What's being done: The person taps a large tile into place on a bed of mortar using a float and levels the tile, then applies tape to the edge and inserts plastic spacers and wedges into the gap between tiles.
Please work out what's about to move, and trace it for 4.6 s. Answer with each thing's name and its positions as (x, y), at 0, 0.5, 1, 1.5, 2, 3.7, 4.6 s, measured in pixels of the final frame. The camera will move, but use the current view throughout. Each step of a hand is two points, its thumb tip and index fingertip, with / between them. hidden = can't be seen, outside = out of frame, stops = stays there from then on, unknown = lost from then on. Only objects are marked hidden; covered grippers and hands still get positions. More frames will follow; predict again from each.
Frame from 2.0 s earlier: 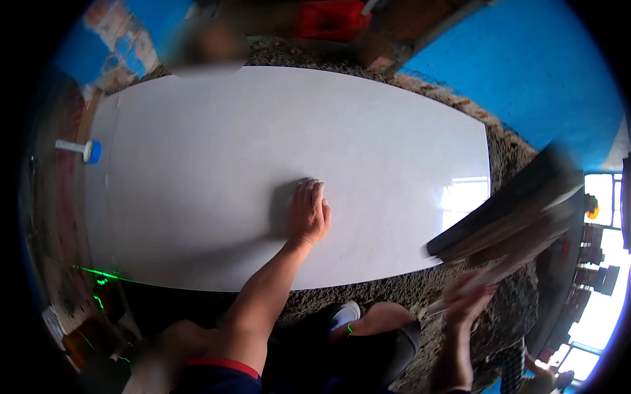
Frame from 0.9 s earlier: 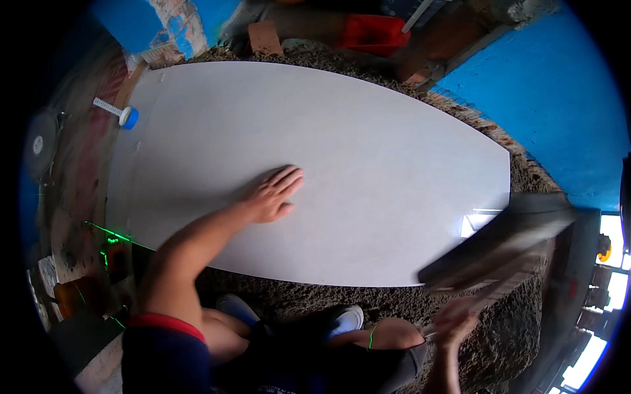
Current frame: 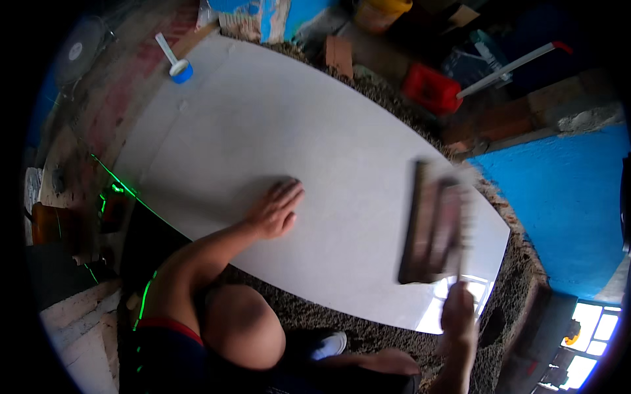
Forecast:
rubber tapping float with white handle: (436, 223) (406, 214) (411, 205) (412, 181) (399, 194) (322, 256) (334, 139)
left hand: (294, 212)/(302, 187) (293, 214)/(297, 190) (292, 216)/(295, 192) (294, 212)/(293, 187) (296, 213)/(294, 188) (220, 212)/(201, 192) (198, 215)/(173, 204)
right hand: (462, 286)/(447, 302) (438, 266)/(428, 285) (436, 239)/(425, 261) (434, 203)/(427, 226) (418, 218)/(412, 237) (364, 287)/(371, 277) (398, 246)/(391, 261)

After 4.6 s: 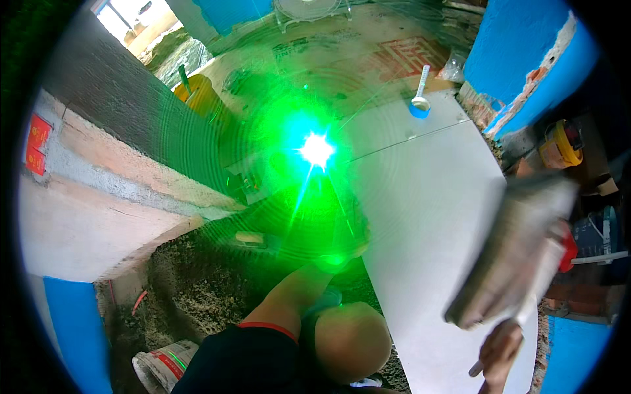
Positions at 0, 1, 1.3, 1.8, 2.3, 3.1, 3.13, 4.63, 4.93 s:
rubber tapping float with white handle: (513, 251) (470, 344) outside hidden hidden outside outside hidden outside
left hand: (368, 226)/(356, 202) (360, 214)/(354, 194) (353, 208)/(346, 189) (344, 200)/(337, 181) (349, 211)/(345, 197) (283, 272)/(277, 261) (285, 274)/(280, 263) (464, 329)/(480, 309) (466, 330)/(482, 310)
right hand: (506, 333)/(488, 344) (467, 391)/outside outside outside unknown

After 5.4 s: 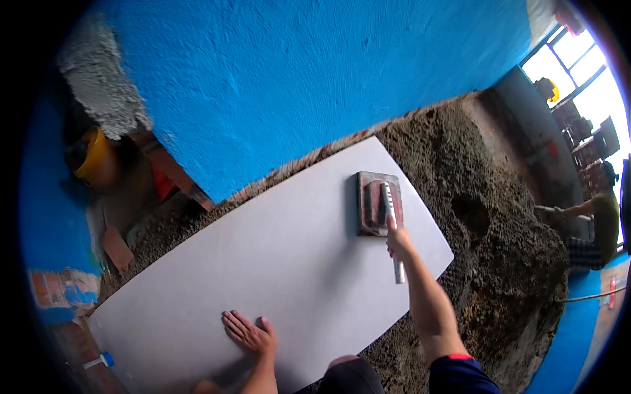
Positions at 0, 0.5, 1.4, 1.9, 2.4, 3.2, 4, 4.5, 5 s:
rubber tapping float with white handle: (380, 205) (359, 221) (354, 204) (436, 222) (428, 234) (443, 291) (253, 324) (256, 346) (240, 337)
left hand: (262, 320)/(231, 312) (266, 320)/(235, 313) (261, 318)/(232, 310) (253, 314)/(227, 307) (253, 313)/(227, 307) (229, 359)/(210, 339) (214, 390)/(191, 385) outside outside
right hand: (395, 209)/(393, 230) (375, 248)/(379, 264) (413, 276)/(405, 299) (460, 266)/(448, 287) (454, 255)/(443, 276) (418, 352)/(409, 338) (287, 331)/(308, 336) (278, 352)/(295, 352) (274, 354)/(280, 350)

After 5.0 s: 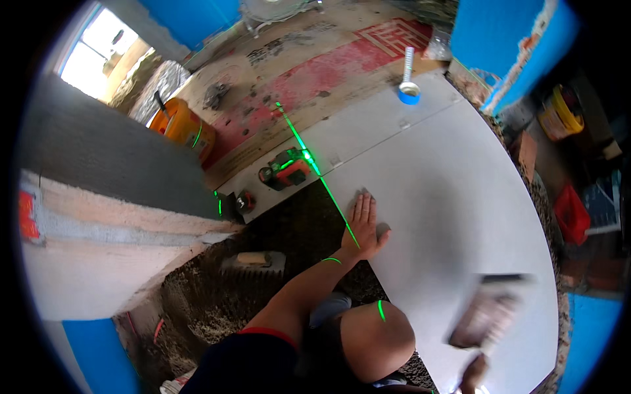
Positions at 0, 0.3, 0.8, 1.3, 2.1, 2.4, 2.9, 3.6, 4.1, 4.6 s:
rubber tapping float with white handle: (489, 312) (508, 258) (446, 263) (433, 262) (563, 271) (449, 274) (489, 294) (529, 313) outside (494, 388)
left hand: (388, 231)/(372, 199) (383, 227)/(364, 199) (377, 225)/(356, 200) (376, 225)/(355, 201) (373, 228)/(354, 203) (370, 226)/(351, 202) (407, 268)/(414, 238) (409, 277)/(418, 248) (407, 270)/(418, 243) (424, 276)/(435, 250)
right hand: (480, 348)/(475, 348) (517, 326)/(512, 330) (477, 302)/(476, 318) (460, 283)/(460, 304) (537, 326)/(521, 333) (466, 307)/(462, 321) (469, 393)/(454, 393) (523, 336)/(509, 346) outside outside

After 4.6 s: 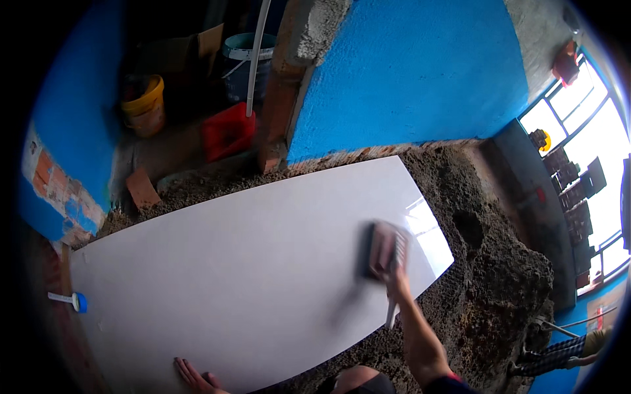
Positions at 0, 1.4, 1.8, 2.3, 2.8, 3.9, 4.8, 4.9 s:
rubber tapping float with white handle: (388, 252) (295, 221) (297, 281) (309, 259) (175, 256) (120, 332) (315, 269) (359, 251)
left hand: (208, 371)/(183, 360) (206, 368)/(180, 361) (185, 365)/(161, 368) (177, 376)/(156, 382) (160, 377)/(145, 387) (155, 381)/outside (137, 349)/(119, 355) (136, 348)/(119, 354)
right hand: (404, 256)/(396, 271) (323, 230)/(331, 245) (332, 280)/(332, 292) (316, 280)/(331, 295) (225, 304)/(229, 301) (145, 354)/(182, 353) (345, 278)/(347, 278) (358, 279)/(361, 285)

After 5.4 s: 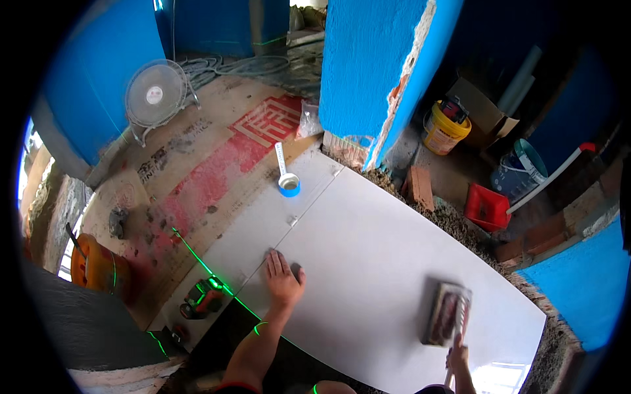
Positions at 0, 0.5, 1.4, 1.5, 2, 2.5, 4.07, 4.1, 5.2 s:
rubber tapping float with white handle: (448, 314) (412, 277) (405, 277) (412, 282) stops
blue-taped ring with upright ruler: (288, 183) (288, 183) (418, 355) (415, 390) outside outside outside stops
left hand: (300, 271)/(279, 254) (306, 203)/(300, 194) (405, 360)/(413, 351) (419, 376)/(428, 370) (435, 387)/(440, 385) outside outside outside (461, 358)/(465, 338)
right hand: (458, 335)/(451, 355) (428, 293)/(429, 317) (431, 323)/(416, 318) (439, 342)/(419, 335) outside outside outside outside (518, 343)/(522, 345)

